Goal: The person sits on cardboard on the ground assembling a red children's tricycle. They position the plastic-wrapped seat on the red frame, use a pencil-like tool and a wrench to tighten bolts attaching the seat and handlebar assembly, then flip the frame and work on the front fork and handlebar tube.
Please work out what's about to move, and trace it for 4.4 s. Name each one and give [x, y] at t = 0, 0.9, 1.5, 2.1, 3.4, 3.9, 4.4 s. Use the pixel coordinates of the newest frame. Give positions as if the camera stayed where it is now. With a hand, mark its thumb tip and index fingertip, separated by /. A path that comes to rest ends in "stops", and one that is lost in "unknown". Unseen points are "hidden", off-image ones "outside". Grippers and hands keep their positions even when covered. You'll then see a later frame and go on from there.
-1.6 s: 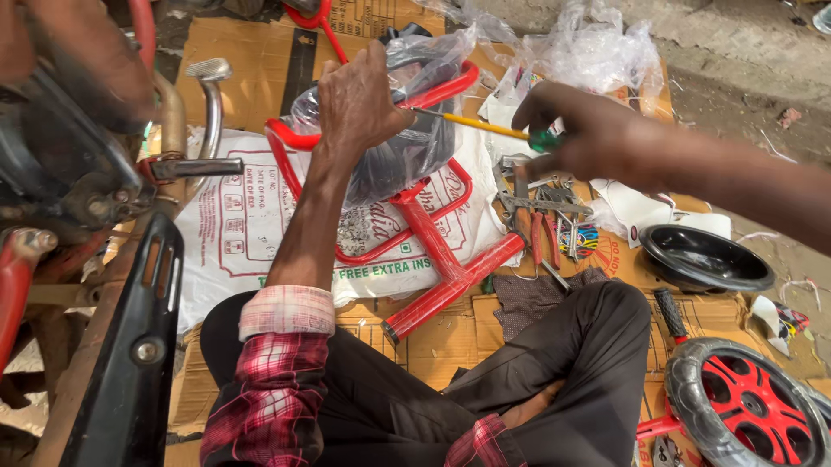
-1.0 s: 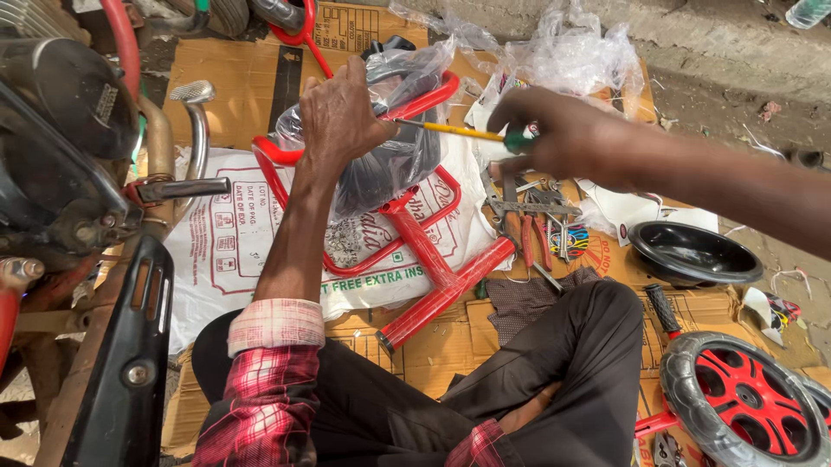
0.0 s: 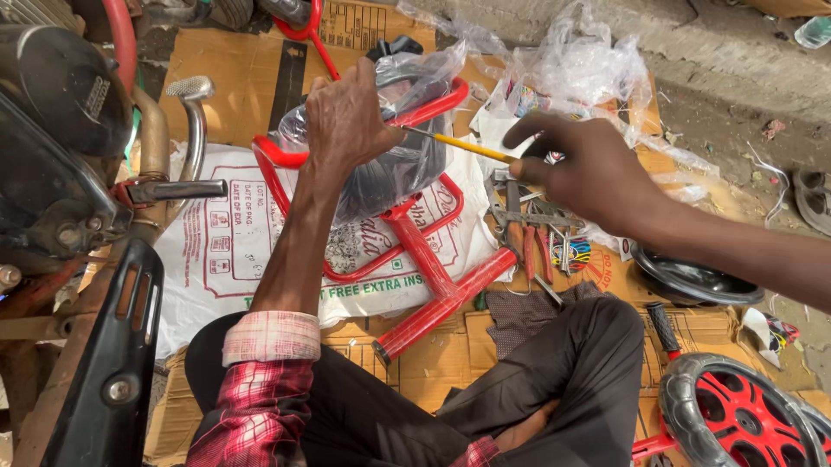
red tricycle frame with plastic-wrapped seat: [393, 210] [391, 206] [391, 208] [394, 210] [393, 207] [392, 206] [409, 191]
yellow screwdriver with green handle: [491, 154] [490, 154] [491, 155] [502, 151] [568, 216] [563, 224] [563, 224]
left hand: [390, 131]/[367, 86] [386, 132]/[366, 88] [391, 130]/[368, 86] [388, 130]/[365, 87] [371, 61]/[339, 52] [280, 199]/[280, 203] [277, 213]/[297, 215]
right hand: [530, 177]/[525, 144] [508, 173]/[506, 141] [519, 169]/[511, 155] [526, 169]/[520, 151] [544, 240]/[567, 216] [391, 252]/[415, 224] [426, 247]/[433, 226]

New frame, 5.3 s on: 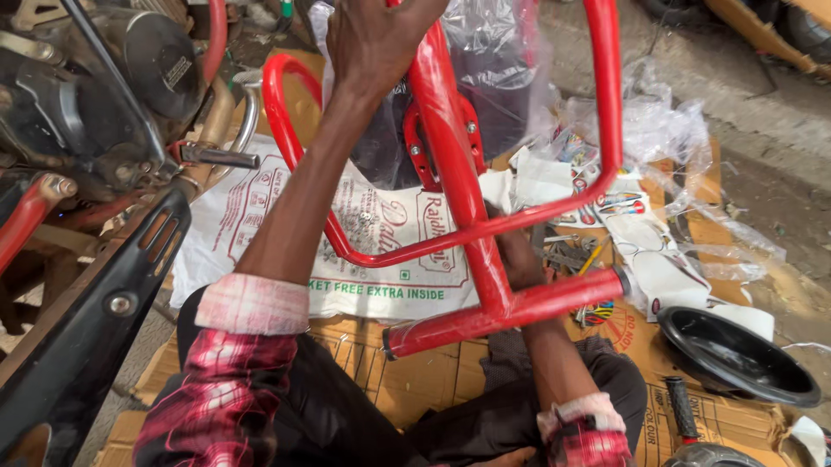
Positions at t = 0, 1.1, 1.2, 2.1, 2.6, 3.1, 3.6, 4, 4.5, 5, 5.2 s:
red tricycle frame with plastic-wrapped seat: [448, 143] [428, 215] [426, 218] [427, 223] [403, 227] [414, 228] [425, 229] [425, 223] stops
metal Y-shaped socket wrench: hidden hidden hidden hidden hidden hidden hidden [516, 264] [459, 251] [457, 253] [454, 244]
left hand: outside [444, 119]/[417, 117] [445, 123]/[417, 115] [442, 137]/[426, 135] [386, 137]/[382, 137] unknown
right hand: [478, 242]/[468, 226] [533, 266]/[529, 269] [530, 263]/[530, 259] [446, 210]/[446, 220] [475, 232]/[478, 223] [569, 295]/[585, 289] [571, 316]/[583, 332] [519, 264]/[531, 258] [468, 258]/[456, 243] [457, 256]/[447, 239] [456, 242]/[455, 240]

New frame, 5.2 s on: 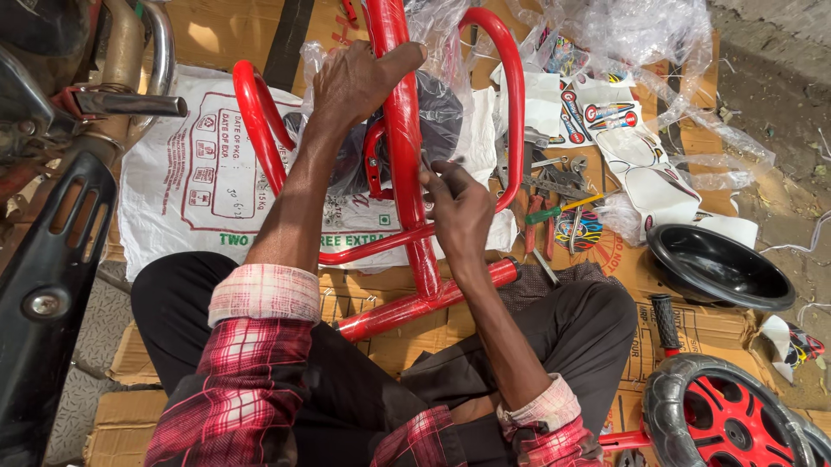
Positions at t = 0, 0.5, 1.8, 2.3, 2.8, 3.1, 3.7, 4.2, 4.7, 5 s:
red tricycle frame with plastic-wrapped seat: [404, 156] [404, 136] [409, 144] [408, 145] [405, 144] [405, 148] stops
metal Y-shaped socket wrench: [435, 182] [439, 192] [446, 177] [442, 173] [433, 177] [420, 188] [417, 197] [435, 183] [441, 178] [442, 187]
left hand: [416, 55]/[388, 79] [401, 157]/[387, 156] [402, 159]/[397, 169] [411, 164]/[394, 164] [433, 190]/[405, 172] [425, 185]/[423, 186] [417, 192]/[404, 187] [411, 185]/[389, 174] [363, 115]/[362, 112] [421, 98]/[368, 87]
right hand: [436, 180]/[436, 177] [439, 184]/[434, 191] [453, 187]/[455, 176] [463, 158]/[441, 168] [454, 170]/[432, 183] [453, 202]/[454, 210] [419, 190]/[437, 175] [440, 158]/[426, 159] [443, 174]/[442, 165] [446, 180]/[438, 155]

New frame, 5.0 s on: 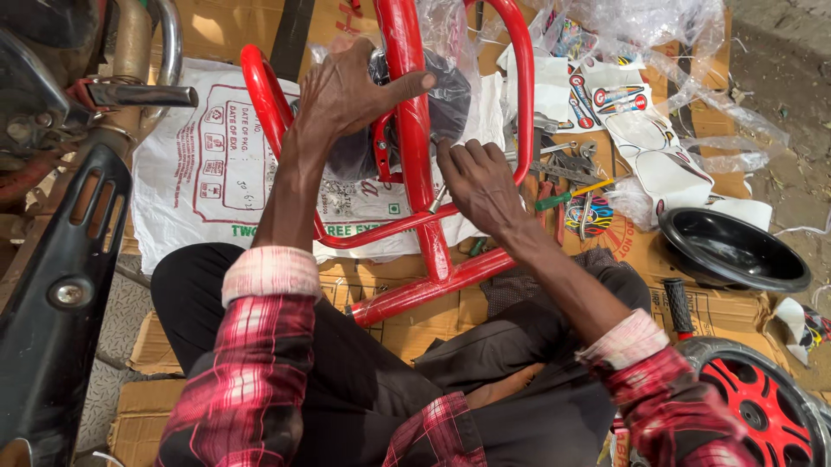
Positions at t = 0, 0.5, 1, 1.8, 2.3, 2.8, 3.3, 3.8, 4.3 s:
metal Y-shaped socket wrench: [451, 175] [454, 157] [467, 162] [447, 170] [456, 167] [451, 160] [440, 172] [451, 167] [444, 175]
left hand: [429, 85]/[374, 76] [427, 70]/[398, 71] [427, 68]/[398, 77] [424, 63]/[394, 77] [427, 67]/[394, 76] [424, 72]/[400, 80] [425, 67]/[396, 82] [425, 67]/[401, 75] [426, 69]/[398, 75]
right hand: [454, 168]/[446, 143] [441, 151]/[437, 151] [459, 164]/[457, 159] [452, 146]/[444, 141] [451, 158]/[454, 153] [450, 169]/[444, 147] [447, 138]/[439, 140] [448, 158]/[448, 152] [446, 162]/[441, 142]

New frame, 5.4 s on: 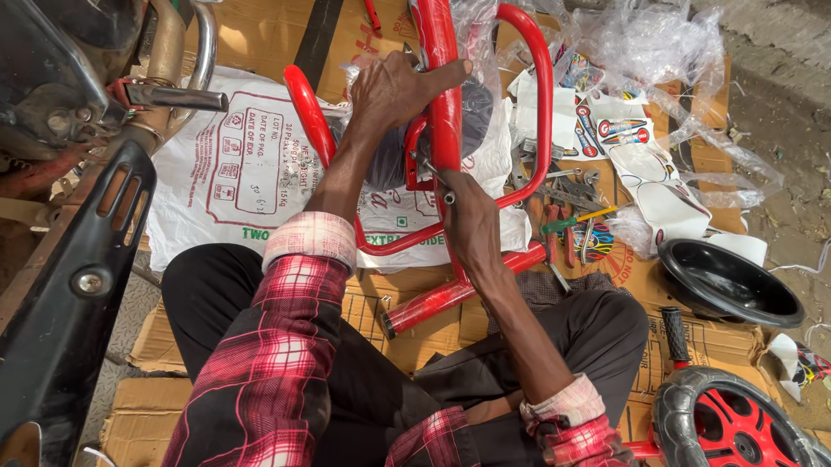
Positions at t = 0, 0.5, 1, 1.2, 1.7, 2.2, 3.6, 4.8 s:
left hand: [465, 75]/[421, 89] [466, 76]/[423, 86] [418, 150]/[424, 171] [432, 160]/[446, 174] [429, 158]/[444, 169] [431, 156]/[439, 170] [428, 155]/[436, 170] [424, 151]/[430, 166]
right hand: [443, 191]/[440, 171] [448, 178]/[435, 181] [452, 185]/[440, 191] [456, 185]/[449, 188] [447, 190]/[448, 175] [450, 207]/[466, 190] [452, 192]/[460, 208] [448, 202]/[469, 201]

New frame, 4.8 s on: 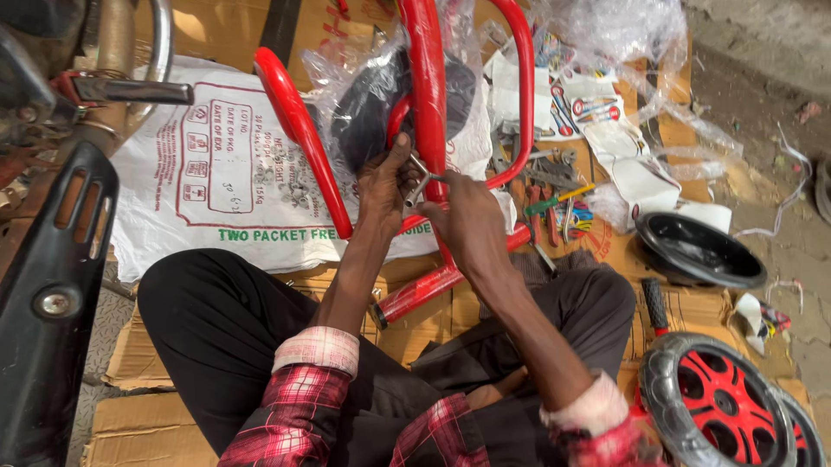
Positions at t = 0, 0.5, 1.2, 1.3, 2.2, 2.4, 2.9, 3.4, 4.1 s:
right hand: [432, 190]/[452, 188] [460, 164]/[432, 171] [451, 172]/[428, 193] [443, 184]/[451, 183] [439, 208]/[437, 174] [439, 192]/[425, 161] [443, 153]/[416, 159] [419, 170]/[433, 174] [436, 207]/[459, 185]

